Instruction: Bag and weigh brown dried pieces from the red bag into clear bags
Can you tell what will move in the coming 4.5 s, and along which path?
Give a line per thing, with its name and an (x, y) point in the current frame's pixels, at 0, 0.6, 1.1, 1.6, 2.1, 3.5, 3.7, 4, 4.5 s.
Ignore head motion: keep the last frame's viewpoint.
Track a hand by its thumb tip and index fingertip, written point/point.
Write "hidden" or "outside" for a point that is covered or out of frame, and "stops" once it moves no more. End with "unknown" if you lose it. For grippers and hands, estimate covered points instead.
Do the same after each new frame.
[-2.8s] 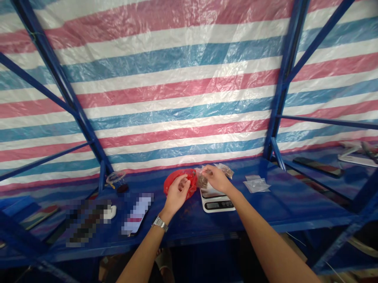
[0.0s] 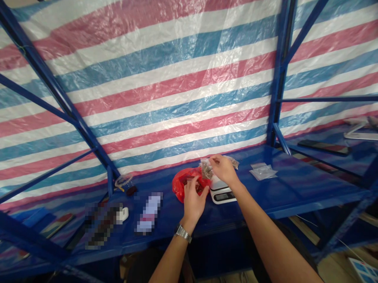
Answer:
clear zip bag of brown pieces: (207, 169) (223, 177) (222, 177) (222, 177) (218, 174) (191, 183) (191, 183) (193, 181) (203, 181)
left hand: (205, 187)/(201, 177) (195, 186)/(198, 181) (197, 187)/(202, 183) (197, 186)/(203, 184) (202, 184)/(206, 181) unknown
right hand: (211, 161)/(208, 163) (230, 162)/(227, 162) (229, 164)/(227, 165) (229, 166)/(229, 167) (222, 165)/(219, 166) (195, 179)/(188, 179) (195, 178)/(189, 178) (195, 174)/(192, 174) unknown

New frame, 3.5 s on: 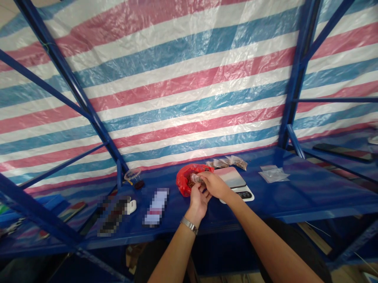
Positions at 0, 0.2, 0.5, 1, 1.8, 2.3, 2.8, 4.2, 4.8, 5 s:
clear zip bag of brown pieces: (198, 181) (198, 181) (200, 178) (210, 179) (224, 179) (224, 179) (225, 179) (203, 178) stops

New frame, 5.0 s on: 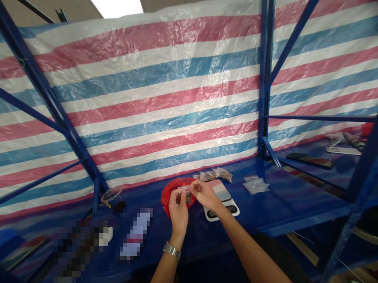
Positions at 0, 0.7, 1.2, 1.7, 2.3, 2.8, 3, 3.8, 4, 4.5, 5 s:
clear zip bag of brown pieces: (186, 195) (188, 195) (190, 194) (189, 194) (189, 196) (189, 195) (190, 195) (191, 196) (190, 197) (187, 198) (220, 172)
left hand: (186, 189)/(186, 191) (185, 189)/(187, 191) (187, 189)/(188, 191) (187, 189)/(188, 190) (186, 189)/(188, 189) (187, 189)/(188, 189) (188, 189)/(189, 189) (187, 189)/(189, 191) (187, 189)/(189, 193) (182, 189)/(186, 193) (182, 196)/(185, 194)
right hand: (192, 189)/(191, 189) (190, 185)/(190, 188) (191, 185)/(191, 187) (191, 184)/(191, 187) (190, 187)/(190, 189) (189, 187)/(189, 190) (190, 186)/(189, 188) (189, 188)/(189, 190) (188, 188)/(188, 190) (187, 190)/(187, 191) (219, 170)/(220, 169)

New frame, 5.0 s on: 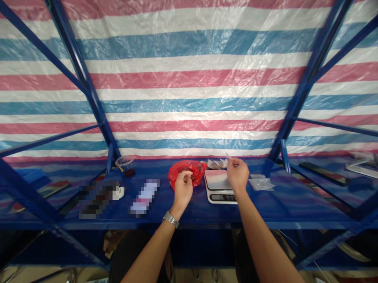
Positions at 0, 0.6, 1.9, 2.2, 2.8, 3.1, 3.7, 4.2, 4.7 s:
small clear zip bag: hidden hidden hidden hidden (265, 183) (258, 176) (208, 172) (206, 173) (204, 174)
black smartphone: (145, 197) (146, 195) (150, 192) stops
left hand: (189, 176)/(192, 175) (157, 189)/(147, 174) (165, 180)/(160, 168) (186, 178)/(193, 172) (208, 184)/(213, 188) (205, 183)/(212, 185) (212, 184)/(208, 164) (208, 180)/(206, 165) (210, 181)/(207, 168)
right hand: (230, 161)/(230, 160) (217, 167)/(219, 162) (218, 168)/(219, 164) (226, 168)/(229, 162) (250, 182)/(249, 176) (246, 173)/(245, 167) (210, 173)/(209, 165) (206, 171)/(204, 163) (208, 173)/(207, 162)

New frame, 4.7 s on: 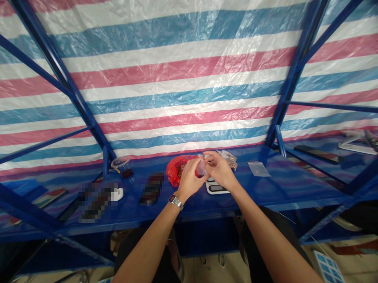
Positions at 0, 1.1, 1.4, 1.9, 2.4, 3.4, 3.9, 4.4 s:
small clear zip bag: (201, 167) (180, 177) (175, 179) (179, 171) (177, 164) (187, 164) (179, 170) (180, 170)
small clear plastic scoop: hidden (186, 168) (184, 170) (192, 172) (194, 170) (192, 159) (194, 166) (192, 170)
right hand: (205, 165)/(204, 154) (189, 167)/(185, 168) (186, 170)/(185, 167) (194, 173)/(191, 172) (195, 175)/(190, 175) (194, 163)/(186, 159) (198, 167)/(192, 165) (195, 170)/(190, 169)

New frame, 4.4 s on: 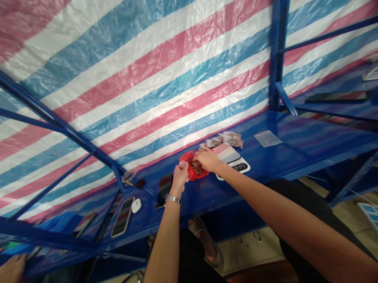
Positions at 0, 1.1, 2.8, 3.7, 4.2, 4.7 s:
small clear zip bag: (183, 167) (190, 161) hidden hidden (181, 171) (192, 169)
small clear plastic scoop: (197, 164) (194, 155) (202, 164) (199, 165) (200, 164) (194, 159)
right hand: (200, 162)/(195, 163) (198, 155)/(190, 154) (207, 164)/(198, 164) (203, 166)/(199, 166) (204, 166)/(197, 165) (198, 161)/(190, 161)

